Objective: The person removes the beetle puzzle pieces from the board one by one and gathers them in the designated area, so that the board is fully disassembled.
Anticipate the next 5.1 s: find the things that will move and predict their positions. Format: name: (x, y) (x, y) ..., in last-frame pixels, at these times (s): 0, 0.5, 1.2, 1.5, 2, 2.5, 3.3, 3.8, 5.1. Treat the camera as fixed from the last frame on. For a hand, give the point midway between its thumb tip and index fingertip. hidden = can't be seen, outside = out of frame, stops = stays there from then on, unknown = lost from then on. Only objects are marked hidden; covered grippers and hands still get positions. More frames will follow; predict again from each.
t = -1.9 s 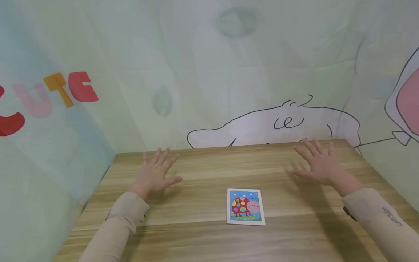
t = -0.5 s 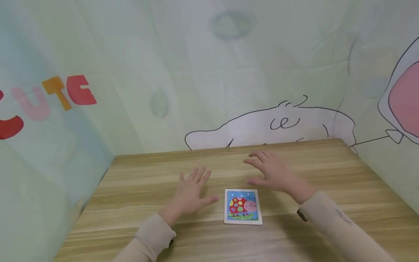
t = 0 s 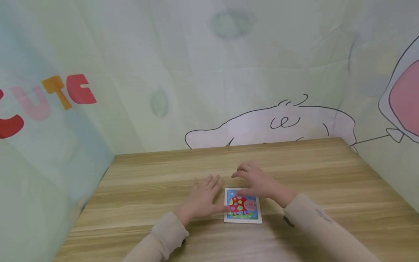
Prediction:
blue corner puzzle piece with yellow tab: (232, 194) (232, 194) (232, 194) (232, 194) (232, 194) (232, 193) (236, 186) (258, 171) (275, 167)
right hand: (226, 185) (222, 193) (223, 195) (223, 195) (223, 193) (224, 190) (229, 181) (251, 166) (268, 164)

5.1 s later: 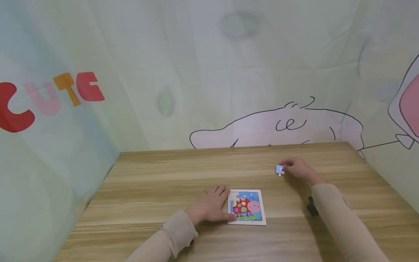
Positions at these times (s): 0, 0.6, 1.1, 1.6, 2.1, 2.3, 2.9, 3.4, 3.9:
right hand: (272, 166) (273, 167) (272, 164) (263, 161) (251, 169) (246, 175) (238, 187) (236, 192) (235, 195)

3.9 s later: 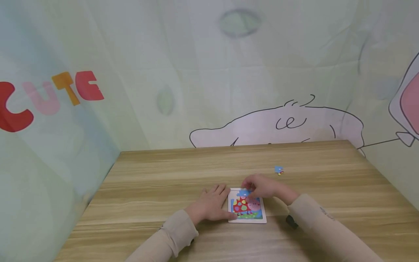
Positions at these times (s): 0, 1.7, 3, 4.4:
blue puzzle piece with red edge: (244, 194) (244, 193) (261, 180) (297, 166)
right hand: (235, 193) (237, 190) (254, 177) (288, 163)

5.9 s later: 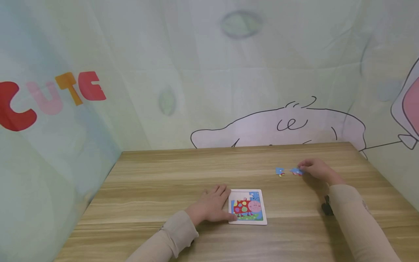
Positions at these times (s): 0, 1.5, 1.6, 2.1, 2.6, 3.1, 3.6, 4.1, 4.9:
right hand: (291, 167) (257, 175) (255, 178) (248, 191) (244, 196) (244, 199) (244, 200) (244, 198) (245, 193)

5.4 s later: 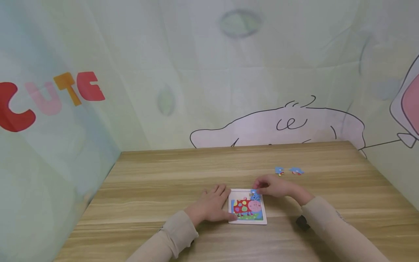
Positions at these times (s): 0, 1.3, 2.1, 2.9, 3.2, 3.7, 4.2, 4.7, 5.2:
blue corner puzzle piece with antennae: (255, 194) (295, 165) (312, 168) (312, 172) stops
right hand: (247, 190) (285, 159) (303, 163) (305, 168) (305, 168) (305, 167) (298, 160) (282, 159) (261, 170)

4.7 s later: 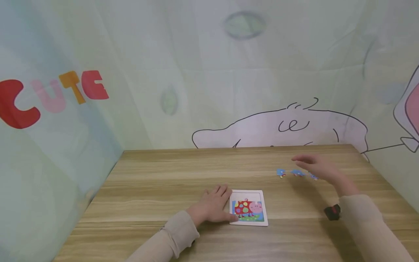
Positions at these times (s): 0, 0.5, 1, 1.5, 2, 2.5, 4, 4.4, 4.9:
right hand: (284, 161) (263, 171) (245, 186) (234, 196) (228, 201) stops

